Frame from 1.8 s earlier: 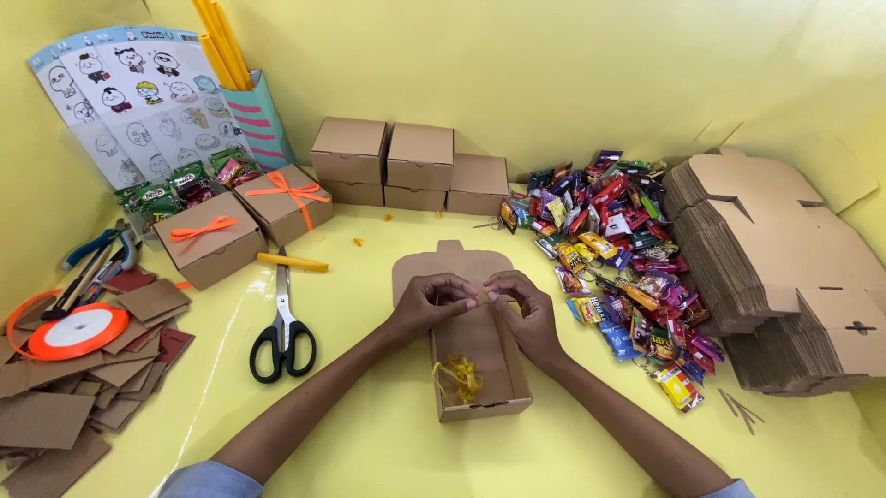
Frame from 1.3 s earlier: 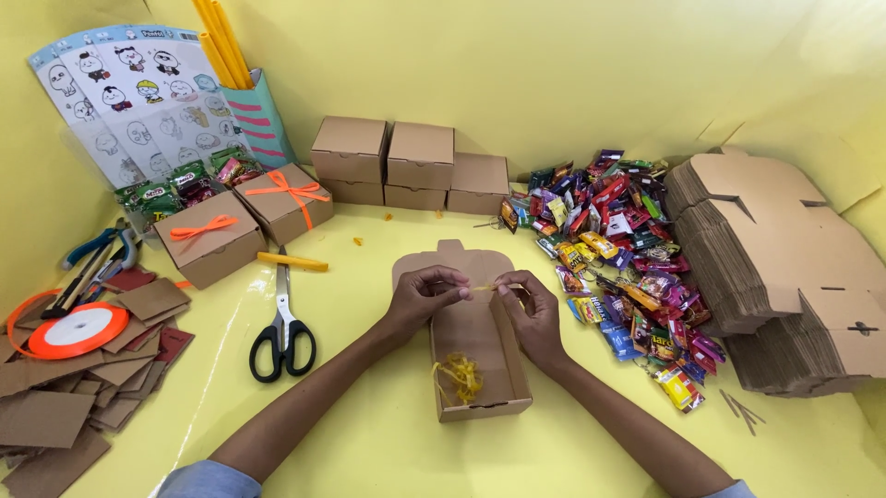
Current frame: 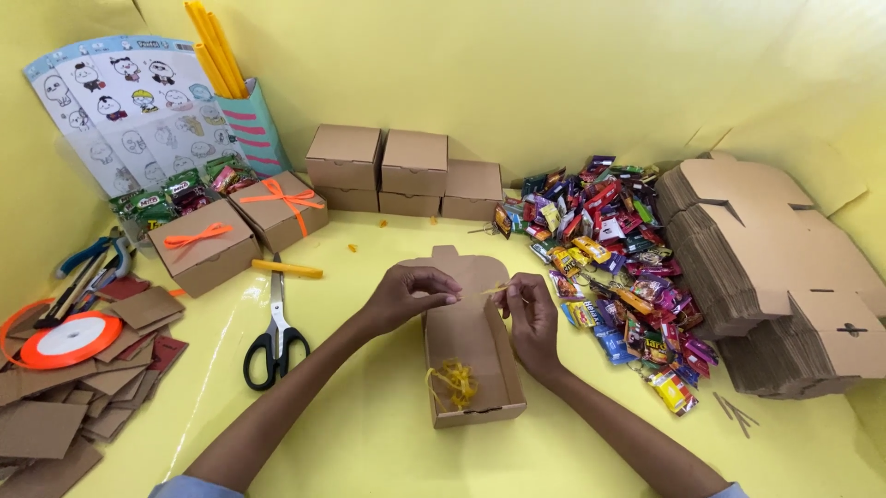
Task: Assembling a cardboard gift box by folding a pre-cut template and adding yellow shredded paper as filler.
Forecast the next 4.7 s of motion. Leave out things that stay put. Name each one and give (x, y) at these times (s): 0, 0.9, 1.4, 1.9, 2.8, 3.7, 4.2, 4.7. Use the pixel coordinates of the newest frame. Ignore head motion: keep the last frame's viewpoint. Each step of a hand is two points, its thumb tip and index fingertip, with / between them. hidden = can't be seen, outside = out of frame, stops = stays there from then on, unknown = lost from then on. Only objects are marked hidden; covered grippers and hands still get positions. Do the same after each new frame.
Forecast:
open brown cardboard gift box: (467, 349) (466, 319) stops
thin yellow shredded paper strands: (483, 292) (468, 302) (459, 304) (461, 317) (476, 307) (463, 312) stops
left hand: (457, 303)/(460, 287) (461, 312)/(449, 324) (464, 313)/(462, 318) (463, 310)/(457, 330) (464, 311)/(468, 305) (462, 314)/(461, 306) (462, 316)/(462, 307) (463, 315)/(465, 313)
right hand: (514, 285)/(509, 287) (497, 293)/(484, 260) (468, 321)/(458, 302) (467, 316)/(462, 317) (489, 311)/(494, 273) (468, 314)/(467, 300) (477, 308)/(469, 287) (475, 314)/(469, 306)

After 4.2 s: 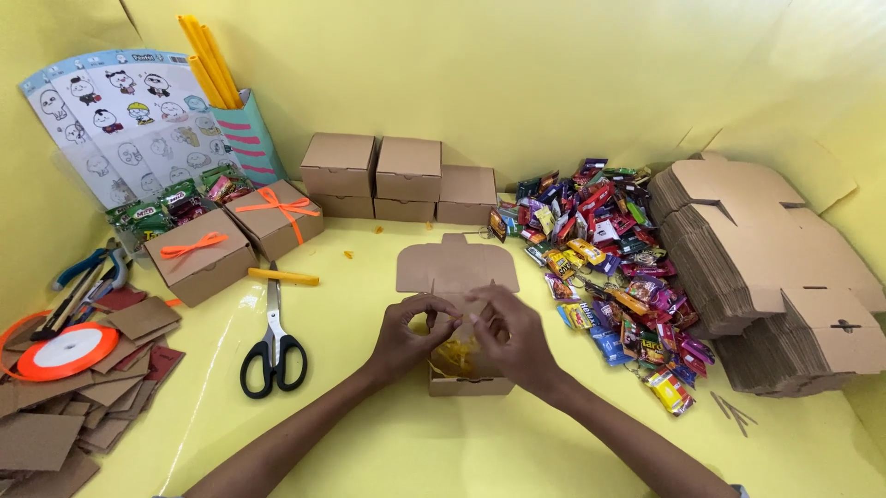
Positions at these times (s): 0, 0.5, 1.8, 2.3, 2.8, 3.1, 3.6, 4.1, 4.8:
thin yellow shredded paper strands: (462, 321) (464, 318) (462, 319) (464, 325) (461, 336) (465, 354) (476, 350) (474, 363) (472, 353)
left hand: (458, 323)/(458, 314) (459, 322)/(461, 319) (458, 321)/(456, 315) (464, 326)/(459, 317) (459, 339)/(455, 329) (466, 359)/(461, 351) (468, 352)/(471, 343) (466, 373)/(462, 364) (464, 353)/(471, 352)
right hand: (473, 315)/(464, 294) (471, 320)/(465, 312) (470, 323)/(466, 321) (470, 327)/(465, 322) (468, 339)/(464, 333) (472, 356)/(467, 351) (487, 352)/(483, 353) (479, 360)/(477, 356) (472, 354)/(469, 344)

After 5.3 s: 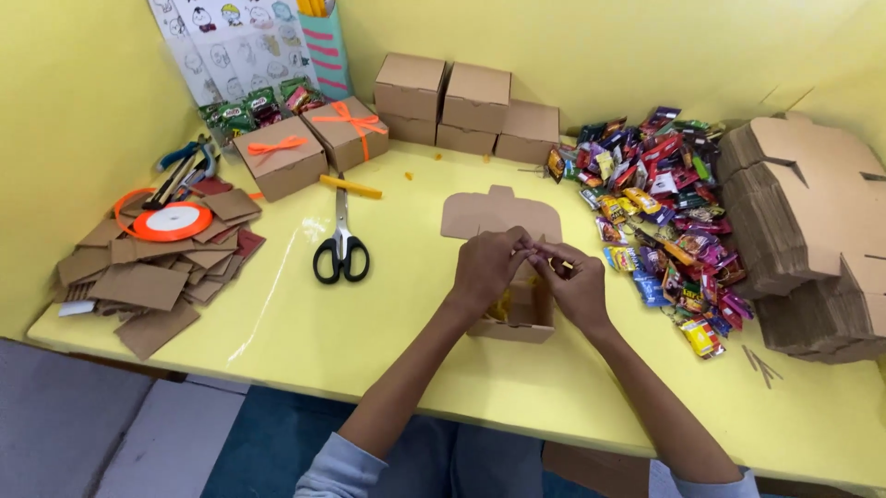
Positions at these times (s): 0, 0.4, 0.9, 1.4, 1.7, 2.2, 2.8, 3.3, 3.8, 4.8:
thin yellow shredded paper strands: (532, 253) (536, 255) (535, 253) (538, 254) (540, 256) (533, 262) (508, 254) (511, 245) (517, 249) (510, 261)
left hand: (528, 254)/(524, 248) (533, 257)/(527, 251) (528, 252)/(525, 241) (530, 255)/(530, 246) (526, 247)/(521, 239) (523, 259)/(516, 255) (505, 253)/(496, 247) (499, 243)/(500, 236) (499, 237)/(496, 228) (506, 265)/(506, 258)
right hand: (532, 261)/(533, 245) (535, 254)/(534, 250) (537, 257)/(536, 257) (551, 249)/(547, 248) (559, 247)/(555, 246) (546, 253)/(540, 251) (510, 253)/(508, 249) (526, 249)/(522, 250) (539, 246)/(534, 250) (515, 263)/(516, 255)

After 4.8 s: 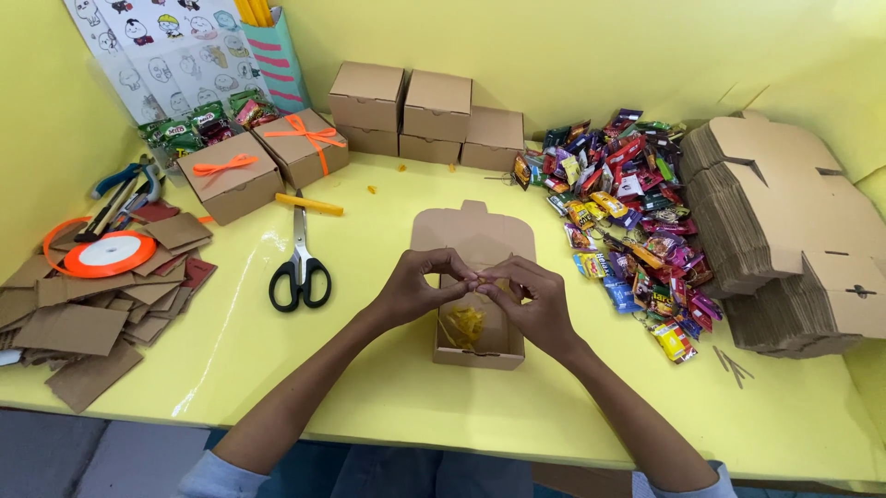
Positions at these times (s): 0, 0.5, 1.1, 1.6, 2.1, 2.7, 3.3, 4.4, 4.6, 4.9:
thin yellow shredded paper strands: (476, 282) (478, 280) (482, 274) (484, 277) (478, 269) (480, 270) (485, 269) stops
left hand: (473, 286)/(472, 279) (471, 279)/(469, 267) (470, 278)/(471, 267) (478, 280)/(472, 274) (470, 263)/(466, 258) (468, 268)/(461, 261) (465, 265)/(457, 260) (467, 268)/(464, 264) (469, 269)/(467, 258) (469, 270)/(467, 267)
right hand: (482, 284)/(482, 276) (487, 278)/(486, 279) (491, 274)/(493, 270) (481, 274)/(473, 262) (484, 266)/(481, 263) (488, 263)/(486, 263) (504, 259)/(502, 249) (500, 260)/(495, 264) (508, 256)/(502, 260) (514, 252)/(508, 257)

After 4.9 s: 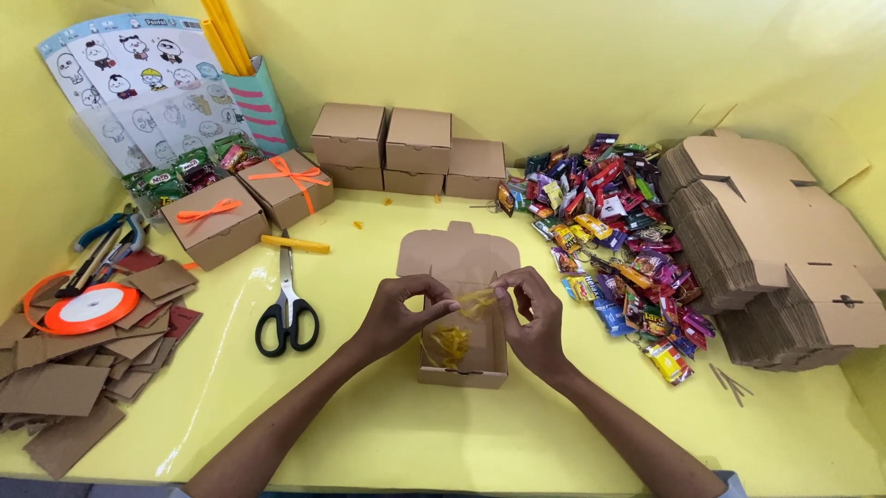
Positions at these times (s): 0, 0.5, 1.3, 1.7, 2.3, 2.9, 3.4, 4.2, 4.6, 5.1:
left hand: (456, 306)/(453, 304) (446, 294)/(433, 294) (460, 315)/(457, 311) (457, 309)/(456, 302) (458, 312)/(455, 301) (454, 303)/(448, 299) (453, 306)/(449, 301) (457, 318)/(448, 314) (456, 316)/(454, 310) (454, 302)/(449, 293)
right hand: (499, 285)/(494, 290) (508, 279)/(502, 283) (466, 311)/(463, 311) (485, 300)/(480, 304) (484, 301)/(480, 304) (490, 298)/(484, 302) (501, 289)/(498, 295) (475, 310)/(469, 288) (469, 309)/(469, 309) (489, 300)/(491, 307)

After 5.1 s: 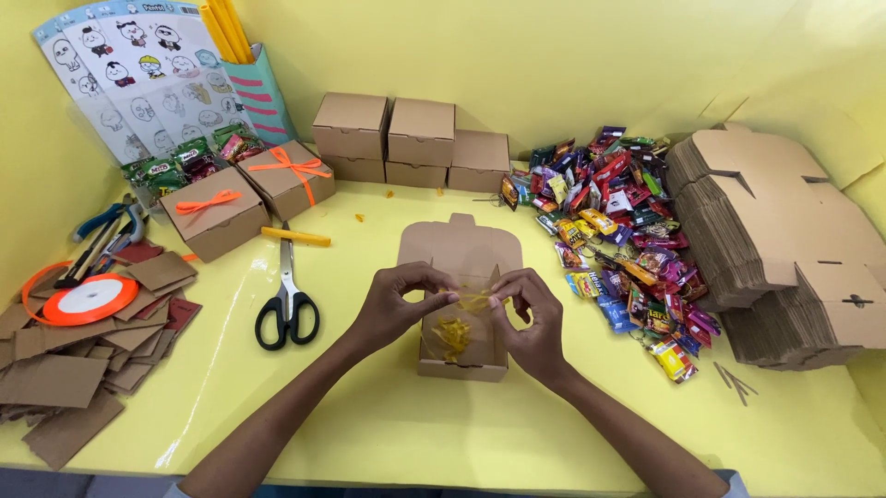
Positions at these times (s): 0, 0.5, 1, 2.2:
left hand: (458, 298)/(453, 289) (443, 279)/(448, 282) (461, 313)/(459, 298) (458, 306)/(457, 299)
right hand: (493, 296)/(495, 304) (519, 283)/(519, 290) (479, 307)/(470, 284) (493, 300)/(491, 303)

